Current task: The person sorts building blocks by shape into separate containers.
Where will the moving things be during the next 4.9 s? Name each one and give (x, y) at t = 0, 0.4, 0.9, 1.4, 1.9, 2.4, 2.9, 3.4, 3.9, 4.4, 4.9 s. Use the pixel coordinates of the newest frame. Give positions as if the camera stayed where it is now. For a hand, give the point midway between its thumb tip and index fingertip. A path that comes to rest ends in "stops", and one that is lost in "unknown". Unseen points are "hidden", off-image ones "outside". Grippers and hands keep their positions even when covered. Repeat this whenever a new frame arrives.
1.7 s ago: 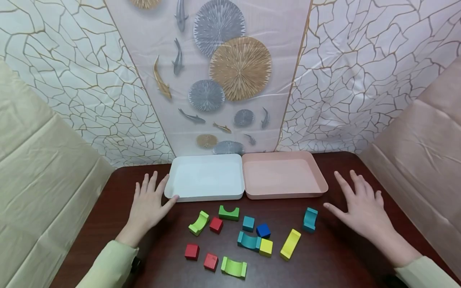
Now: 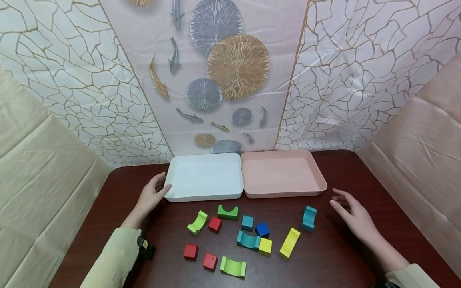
teal arch block: (309, 218) (309, 218) (309, 218) (309, 218) (309, 218) (309, 219) (307, 217) (300, 208) (287, 203) (274, 194) (260, 191)
right hand: (335, 195) (328, 196) (319, 199) (315, 205) (313, 210) (313, 210) (311, 206) (304, 199) (291, 194) (278, 185) (265, 182)

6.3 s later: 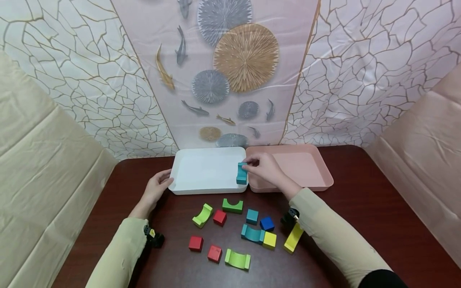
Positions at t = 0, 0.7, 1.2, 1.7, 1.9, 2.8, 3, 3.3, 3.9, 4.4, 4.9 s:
teal arch block: (242, 174) (234, 175) (235, 178) stops
right hand: (247, 164) (239, 167) (239, 171) (239, 171) (240, 171) (240, 170) (240, 170) (240, 170) (241, 171) (247, 172) (256, 176)

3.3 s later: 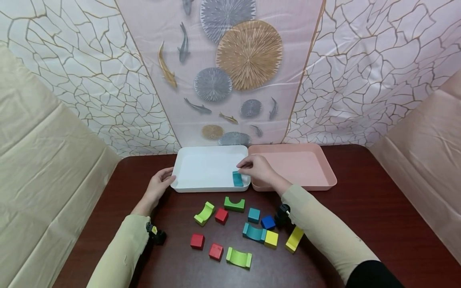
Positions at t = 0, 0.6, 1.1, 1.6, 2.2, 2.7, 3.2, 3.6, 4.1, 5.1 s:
right hand: (243, 168) (243, 170) (249, 171) (258, 175) (271, 178) (282, 184) (291, 194) (295, 200) (300, 208) (302, 217)

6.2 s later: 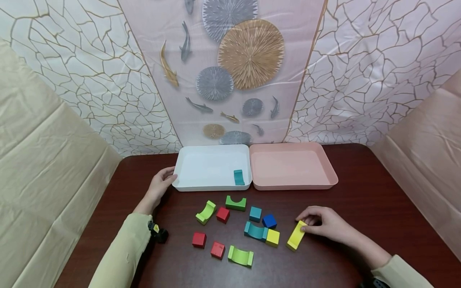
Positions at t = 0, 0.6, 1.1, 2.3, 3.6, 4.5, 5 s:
yellow arch block: (297, 234) (297, 235) (298, 234) (281, 211) (256, 186) (241, 179) (230, 173)
right hand: (301, 223) (301, 223) (302, 220) (283, 198) (261, 174) (246, 168) (238, 163)

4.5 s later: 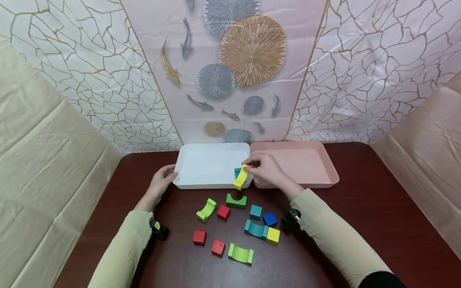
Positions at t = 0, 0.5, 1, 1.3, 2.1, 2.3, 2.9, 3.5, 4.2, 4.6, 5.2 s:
yellow arch block: (241, 178) (231, 172) (226, 171) (225, 173) (222, 176) stops
right hand: (247, 166) (239, 161) (235, 162) (234, 164) (232, 169) (233, 169) (233, 167) (234, 167) (236, 170) (237, 174) (239, 180)

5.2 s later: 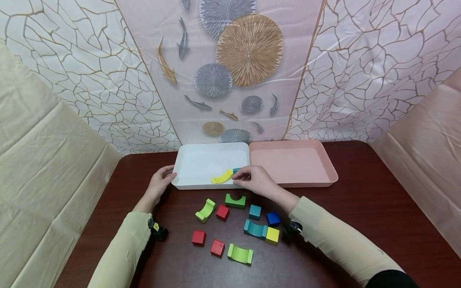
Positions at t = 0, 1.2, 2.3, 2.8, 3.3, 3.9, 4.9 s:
right hand: (238, 180) (244, 192) (244, 198) (244, 201) (244, 202) (244, 201) (241, 194)

